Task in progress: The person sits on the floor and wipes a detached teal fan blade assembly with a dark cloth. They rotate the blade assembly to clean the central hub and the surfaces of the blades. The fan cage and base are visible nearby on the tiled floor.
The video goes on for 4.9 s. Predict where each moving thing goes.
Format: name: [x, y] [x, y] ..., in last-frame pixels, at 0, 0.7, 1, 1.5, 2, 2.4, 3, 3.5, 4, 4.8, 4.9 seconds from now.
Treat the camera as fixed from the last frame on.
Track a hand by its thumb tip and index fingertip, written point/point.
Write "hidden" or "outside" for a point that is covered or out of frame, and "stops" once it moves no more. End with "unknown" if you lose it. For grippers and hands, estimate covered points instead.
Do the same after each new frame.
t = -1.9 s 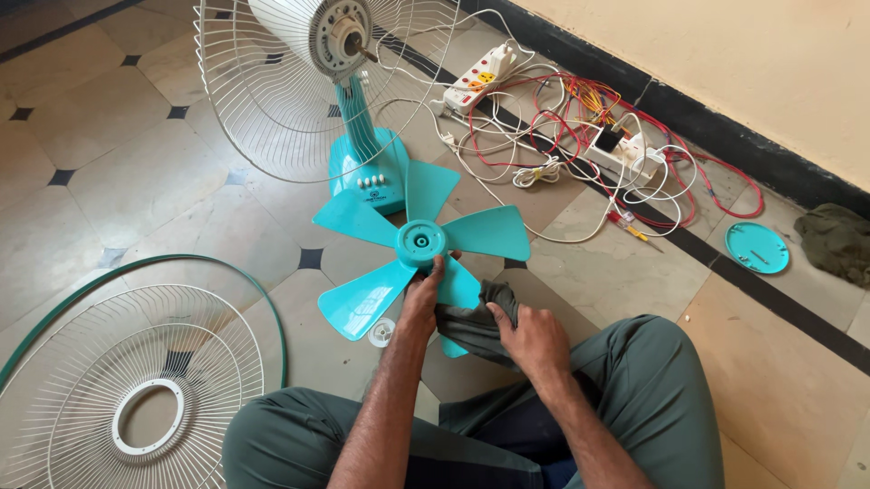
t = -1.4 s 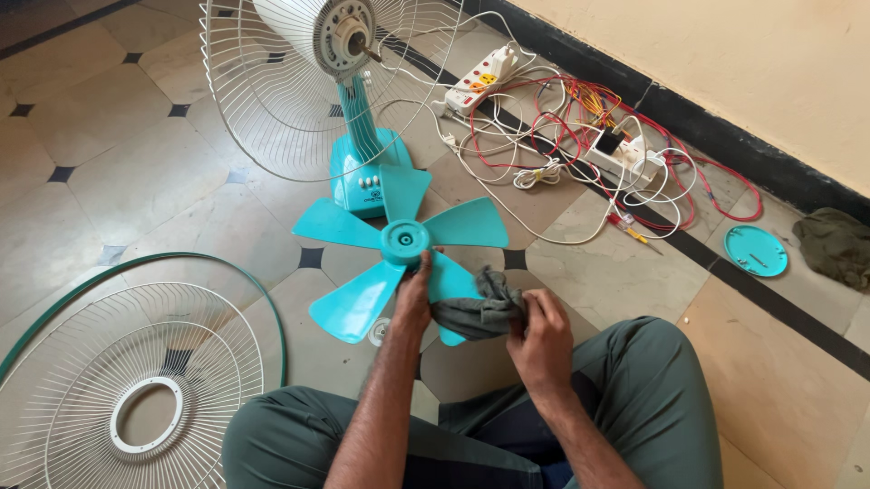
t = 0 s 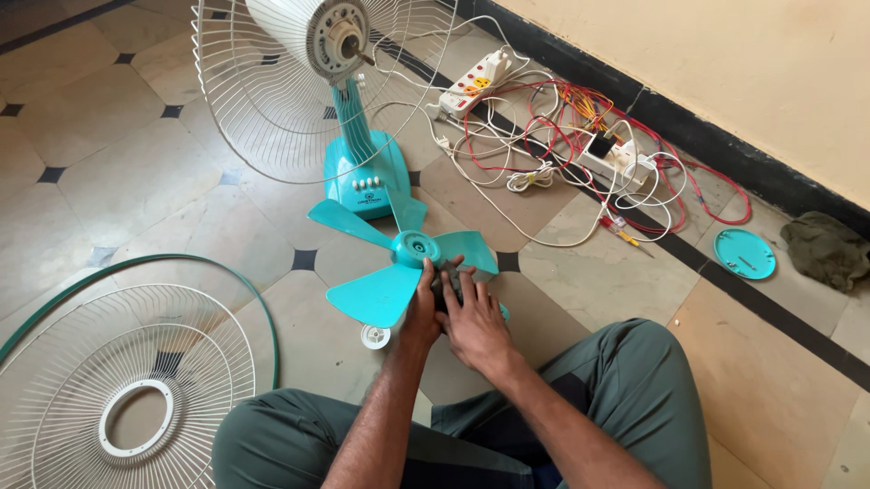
teal fan blade assembly: [417, 249] [411, 243] [417, 248] [414, 245] [419, 250] [399, 245] [418, 250] [428, 249] [433, 249] [446, 268] [446, 270]
dark gray cloth: [453, 283] [457, 277] [462, 282] [469, 286] [480, 297] [469, 311] [472, 276] [490, 284] [481, 329] [474, 352] [473, 355]
left hand: [426, 259]/[461, 260] [423, 254]/[455, 246] [437, 262]/[461, 257] [424, 257]/[459, 250] [430, 261]/[460, 262] [404, 256]/[429, 250] [422, 262]/[456, 253] [430, 266]/[458, 257] [458, 268]/[462, 270] [466, 288]/[461, 288] [465, 288]/[456, 289]
right hand: [442, 319]/[446, 275] [448, 312]/[459, 306] [460, 301]/[461, 276] [456, 304]/[454, 278] [466, 333]/[463, 282] [466, 337]/[460, 300] [455, 299]/[461, 266] [456, 294]/[459, 261] [473, 288]/[481, 295] [471, 295]/[476, 294] [469, 297]/[475, 296]

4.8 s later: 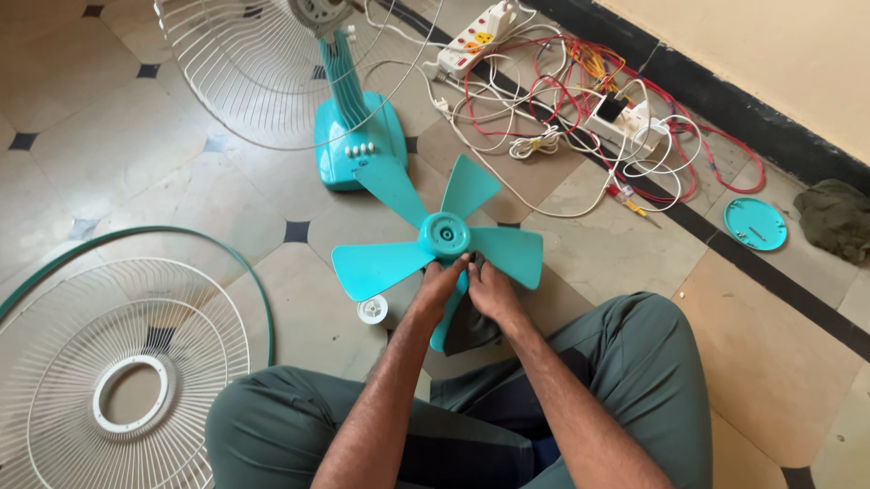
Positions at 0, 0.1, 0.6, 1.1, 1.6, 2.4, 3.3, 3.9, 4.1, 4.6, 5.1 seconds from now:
teal fan blade assembly: [444, 235] [445, 237] [443, 238] [426, 240] [416, 238] [418, 240] [417, 239] [417, 237] [418, 236] [413, 232] [445, 222]
dark gray cloth: [472, 321] [470, 324] [469, 323] [466, 330] [473, 331] [461, 345] [467, 349] [467, 348] [467, 345] [496, 290] [477, 235]
left hand: [465, 256]/[460, 256] [464, 256]/[455, 257] [462, 257]/[451, 259] [449, 256]/[443, 254] [441, 248]/[441, 248] [441, 253]/[437, 253] [440, 252]/[438, 253] [440, 251]/[436, 253] [440, 250]/[436, 254] [434, 244]/[419, 243] [462, 250]/[456, 247]
right hand: [470, 264]/[475, 263] [468, 266]/[474, 264] [467, 264]/[473, 272] [464, 279]/[473, 296] [467, 281]/[479, 295] [460, 289]/[474, 306] [463, 298]/[479, 318] [463, 297]/[478, 317] [463, 296]/[479, 316] [502, 254]/[514, 257] [473, 221]/[485, 207]

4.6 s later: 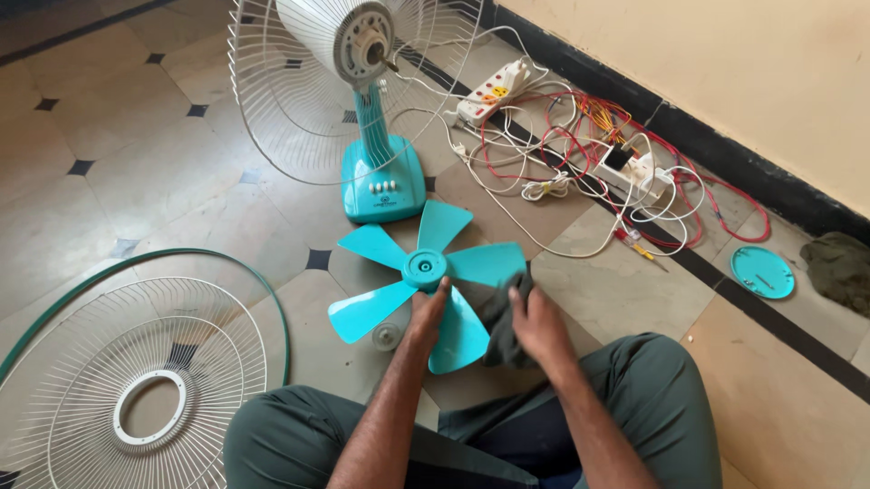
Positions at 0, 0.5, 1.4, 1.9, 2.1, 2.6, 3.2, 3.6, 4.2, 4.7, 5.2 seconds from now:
teal fan blade assembly: [426, 268] [457, 259] [465, 261] [471, 268] [455, 261] [461, 259] [462, 254] [453, 254] [462, 256] [464, 260] [458, 254]
dark gray cloth: [504, 326] [488, 273] [484, 304] [479, 266] [452, 268] [447, 274] [462, 292] [451, 310] [459, 309] [458, 306] [460, 302]
left hand: [446, 280]/[431, 279] [472, 287]/[467, 284] [467, 284]/[470, 278] [453, 277]/[480, 272] [434, 272]/[460, 262] [436, 272]/[458, 259] [439, 262]/[469, 268] [427, 258]/[463, 258] [434, 260]/[474, 260] stops
right hand: [511, 291]/[522, 294] [484, 259]/[496, 246] [493, 280]/[499, 270] [474, 270]/[484, 250] [452, 290]/[455, 267] [458, 293]/[449, 270] [466, 312]/[466, 294] [444, 332]/[452, 316] [454, 321]/[462, 311] [453, 321]/[460, 304] [457, 310]/[464, 291]

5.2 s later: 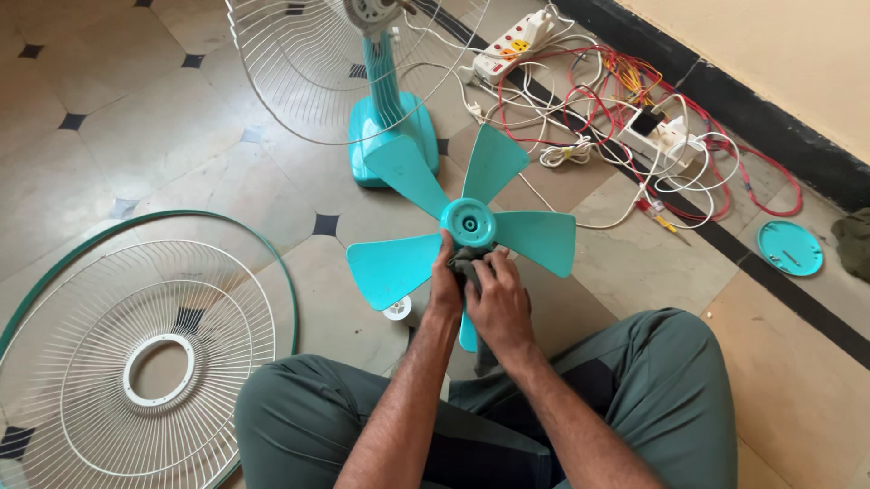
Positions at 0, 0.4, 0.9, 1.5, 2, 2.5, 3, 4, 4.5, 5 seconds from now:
teal fan blade assembly: [469, 224] [453, 218] [464, 221] [479, 213] [478, 234] [486, 231] [488, 224] [287, 336] stops
dark gray cloth: [472, 274] [463, 300] [472, 301] [575, 240] [582, 228] [514, 242] [512, 241] [325, 387] stops
left hand: [439, 232]/[486, 233] [427, 227]/[466, 220] [460, 218]/[481, 220] [456, 238]/[426, 251] [476, 263]/[448, 246] [490, 272]/[453, 226] [489, 266]/[456, 230] [534, 272]/[532, 232] [543, 253]/[534, 209] [554, 230]/[542, 185]
right hand: [469, 282]/[476, 263] [464, 314]/[469, 295] [499, 326]/[481, 300] [585, 217]/[587, 210] [579, 234]/[597, 224] [504, 270]/[513, 254] [502, 269]/[510, 257] [607, 247]/[603, 237] [553, 224]/[553, 211] [555, 208]/[556, 185]

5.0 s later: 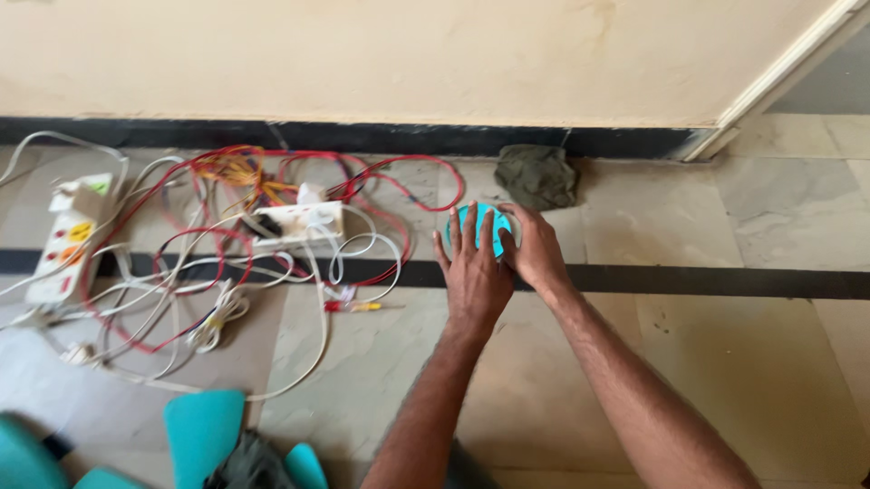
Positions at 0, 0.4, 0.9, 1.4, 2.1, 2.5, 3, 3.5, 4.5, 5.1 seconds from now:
teal fan blade assembly: [197, 455] [197, 455] [197, 455] [197, 455] [197, 455] [415, 297] [428, 297] [434, 289] stops
dark gray cloth: [253, 465] [253, 465] [253, 465] [253, 465] [514, 272] [570, 253] stops
olive green cloth: [536, 177] [507, 183] [527, 190] [514, 228] [400, 253] [428, 275] [440, 274] [446, 277] stops
left hand: [504, 255]/[489, 210] [507, 265]/[485, 209] [496, 241]/[462, 214] [485, 231]/[478, 217] [379, 242]/[384, 230] [428, 291]/[386, 258] [456, 310]/[408, 264] [457, 306]/[409, 253] stops
right hand: [503, 230]/[502, 205] [515, 206]/[504, 174] [553, 190]/[548, 179] [535, 210]/[528, 207] [545, 254]/[547, 236] [455, 276]/[443, 263] [462, 274]/[458, 269] [463, 279]/[462, 274] [468, 277]/[465, 275] [476, 281]/[463, 272]

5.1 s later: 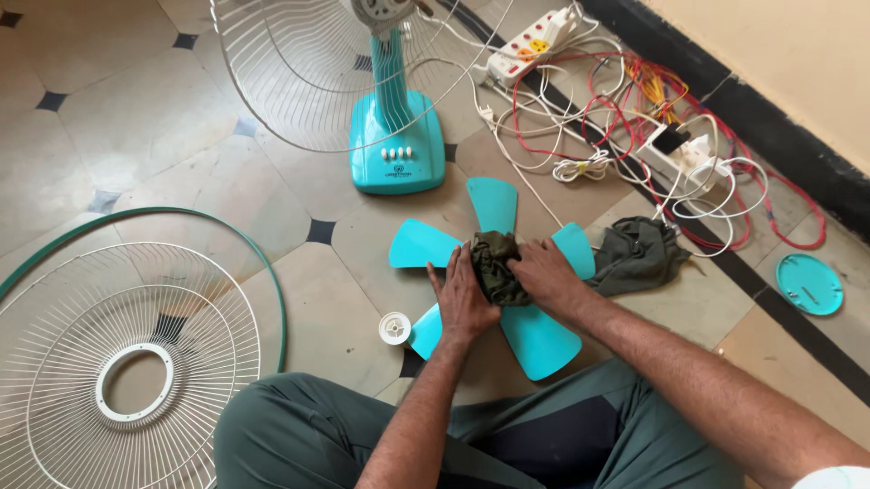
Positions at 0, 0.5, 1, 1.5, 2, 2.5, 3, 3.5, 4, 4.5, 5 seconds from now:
teal fan blade assembly: [492, 272] [496, 263] [487, 262] [487, 262] [487, 262] [495, 256] stops
olive green cloth: [498, 268] [563, 241] [585, 235] [574, 229] [562, 233] [552, 240] [546, 245] [546, 241] [544, 239] [546, 241] [551, 247]
left hand: [500, 298]/[468, 244] [520, 290]/[473, 237] [538, 280]/[507, 226] [522, 248]/[526, 241] [547, 258]/[533, 246] [518, 280]/[477, 236] [519, 284]/[475, 235] [519, 283]/[480, 235] [521, 283]/[478, 239] stops
right hand: [524, 277]/[513, 267] [603, 247]/[581, 247] [627, 225]/[605, 222] [642, 199]/[591, 210] [611, 209]/[593, 205] [548, 234]/[553, 229] [531, 260]/[516, 250] [530, 273]/[519, 263] [543, 275]/[534, 269] [541, 276]/[527, 262] [562, 246]/[546, 240]

